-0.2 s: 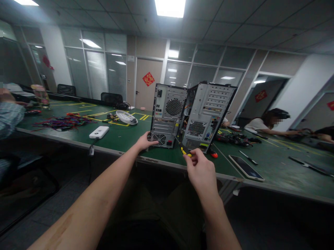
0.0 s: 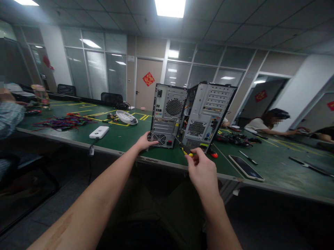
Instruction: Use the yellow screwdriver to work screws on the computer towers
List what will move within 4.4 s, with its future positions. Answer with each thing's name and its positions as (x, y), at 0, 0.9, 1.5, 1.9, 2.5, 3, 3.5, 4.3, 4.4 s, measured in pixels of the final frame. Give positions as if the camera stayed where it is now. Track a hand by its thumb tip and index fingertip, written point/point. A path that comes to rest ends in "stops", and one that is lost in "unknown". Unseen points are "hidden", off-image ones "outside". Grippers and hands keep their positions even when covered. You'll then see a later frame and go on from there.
right hand: (188, 155)/(189, 155) (188, 154)/(189, 153) (187, 155)/(188, 153) (188, 155)/(188, 153) (188, 155)/(189, 153) (187, 155)/(188, 153) (185, 154)/(186, 154) (180, 154)/(183, 158) (180, 155)/(183, 157)

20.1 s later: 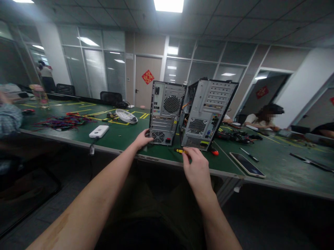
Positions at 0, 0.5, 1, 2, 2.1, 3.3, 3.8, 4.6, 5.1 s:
yellow and black screwdriver: (179, 151) (185, 147) (186, 145) (184, 146) stops
right hand: (185, 152)/(180, 149) (191, 150)/(188, 147) (191, 150)/(188, 148) (188, 150)/(185, 147) (187, 150)/(185, 147) (182, 152)/(180, 150) (181, 152)/(180, 150) (184, 152)/(181, 147) (185, 152)/(182, 146)

